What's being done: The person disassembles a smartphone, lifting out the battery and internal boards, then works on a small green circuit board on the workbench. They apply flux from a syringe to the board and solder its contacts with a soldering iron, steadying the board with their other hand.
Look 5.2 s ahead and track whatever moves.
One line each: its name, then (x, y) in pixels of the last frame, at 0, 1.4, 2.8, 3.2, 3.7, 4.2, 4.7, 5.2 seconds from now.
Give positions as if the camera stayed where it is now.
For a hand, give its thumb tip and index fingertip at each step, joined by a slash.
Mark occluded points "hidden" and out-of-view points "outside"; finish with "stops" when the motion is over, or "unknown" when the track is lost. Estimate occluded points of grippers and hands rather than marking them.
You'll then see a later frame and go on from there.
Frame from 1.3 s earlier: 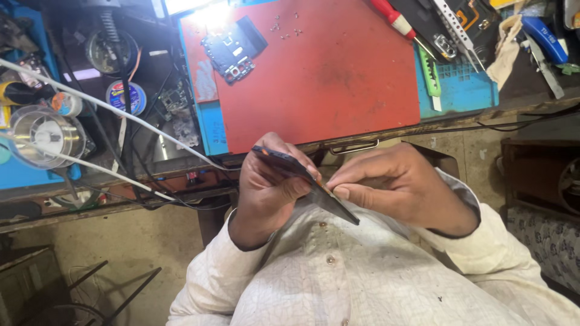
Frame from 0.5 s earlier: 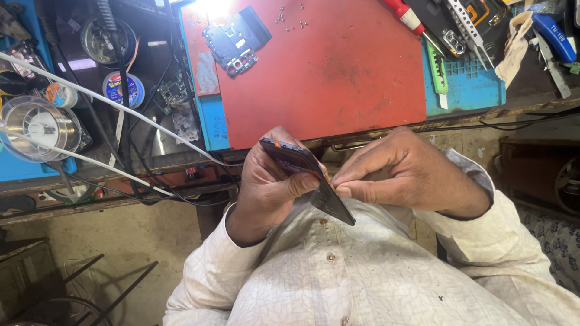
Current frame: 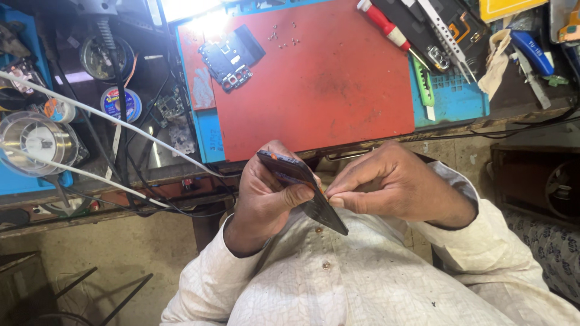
opened smartphone with white battery: (304, 190) (289, 189) (289, 192) (290, 192) (292, 191) (285, 133) (278, 122) (271, 118)
small green circuit board: hidden hidden hidden hidden hidden hidden (329, 94) (319, 106)
left hand: (307, 190)/(291, 168) (293, 192)/(281, 173) (295, 196)/(282, 175) (298, 196)/(283, 175) (299, 193)/(284, 174) (234, 130)/(257, 107) (257, 171)/(231, 97) (258, 166)/(232, 95)
right hand: (341, 207)/(331, 199) (327, 208)/(318, 200) (331, 213)/(322, 203) (334, 213)/(323, 203) (334, 210)/(326, 201) (330, 171)/(324, 152) (327, 128)/(319, 117) (360, 104)/(356, 95)

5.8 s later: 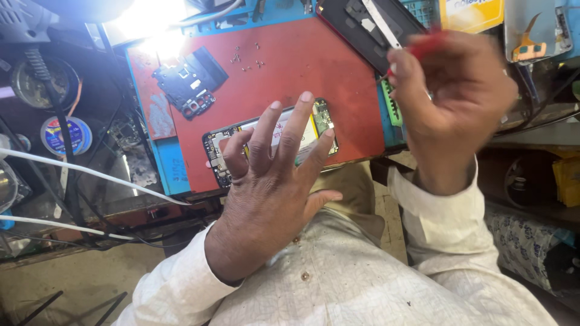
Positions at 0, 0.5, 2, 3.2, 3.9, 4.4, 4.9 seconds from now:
red and white screwdriver: (421, 47) (370, 156) (386, 138) (405, 109) (361, 163) (391, 67) (372, 44)
left hand: (334, 201)/(328, 138) (328, 201)/(326, 135) (341, 173)/(320, 97) (358, 160)/(327, 53) (332, 183)/(325, 129) stops
right hand: (389, 62)/(407, 51) (345, 143)/(358, 140) (358, 127)/(377, 120) (374, 109)/(394, 102) (337, 145)/(337, 135) (364, 79)/(393, 50) (345, 63)/(365, 29)

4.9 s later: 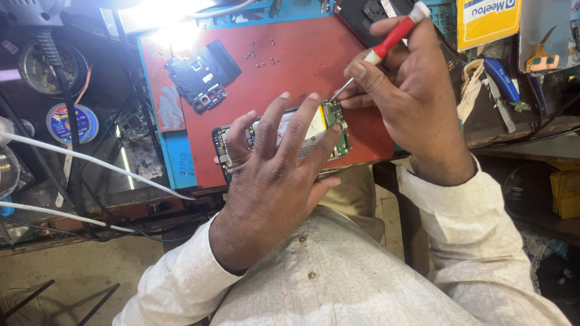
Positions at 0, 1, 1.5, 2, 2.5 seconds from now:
opened smartphone with white battery: (281, 141) (283, 141) (292, 140) (263, 164) (307, 182)
red and white screwdriver: (385, 47) (359, 123) (387, 109) (331, 102) (442, 174)
small green circuit board: (336, 126) (336, 127) (361, 103) (303, 104) (316, 121)
left hand: (336, 187)/(335, 134) (313, 186)/(297, 103) (298, 179)/(287, 110) (256, 173)/(245, 139) (298, 196)/(278, 186)
right hand: (357, 64)/(379, 31) (340, 131)/(352, 118) (367, 112)/(383, 107) (317, 111)/(327, 98) (393, 199)/(409, 130)

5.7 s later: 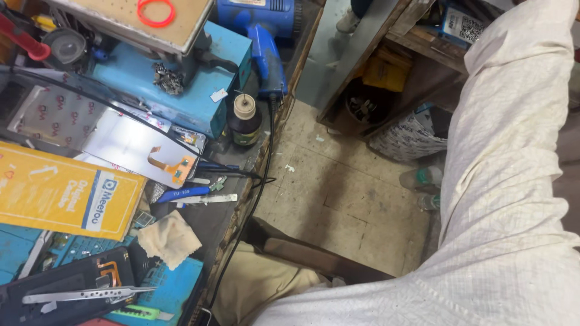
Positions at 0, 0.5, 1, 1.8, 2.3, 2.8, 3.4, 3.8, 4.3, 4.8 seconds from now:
perforated metal tweezers: (86, 294) (86, 294) (86, 294) (74, 290) outside outside outside outside outside outside

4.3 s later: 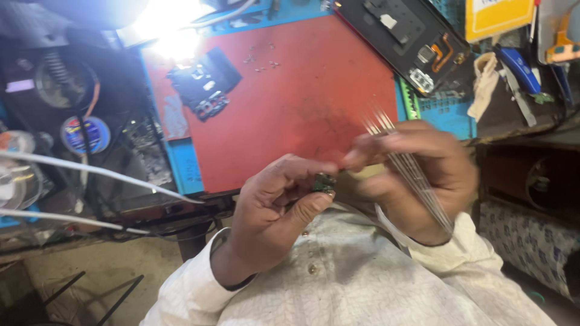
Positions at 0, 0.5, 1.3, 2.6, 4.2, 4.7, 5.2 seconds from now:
small green circuit board: (324, 183) (293, 188) (287, 190) (287, 187) hidden hidden hidden
perforated metal tweezers: (410, 174) (401, 224) (393, 259) (379, 243) (413, 213) (393, 208) (350, 178)
left hand: (322, 205)/(324, 179) (290, 201)/(282, 193) (293, 201)/(286, 199) (293, 199)/(286, 195) (260, 175)/(251, 168) unknown
right hand: (369, 183)/(390, 140) (350, 204)/(354, 190) (329, 214)/(337, 215) (320, 215)/(336, 214) (357, 199)/(369, 194) (368, 190)/(379, 178) (332, 174)/(336, 164)

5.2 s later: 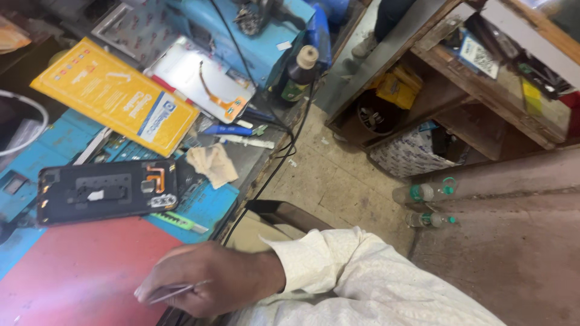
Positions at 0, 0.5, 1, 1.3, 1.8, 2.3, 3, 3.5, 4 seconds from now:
perforated metal tweezers: (177, 292) (216, 251) outside outside outside outside (203, 318) (196, 310) (217, 240)
right hand: (159, 305)/(151, 298) (167, 295)/(171, 281) outside outside outside outside outside outside/(163, 321) (175, 247)/(193, 227)

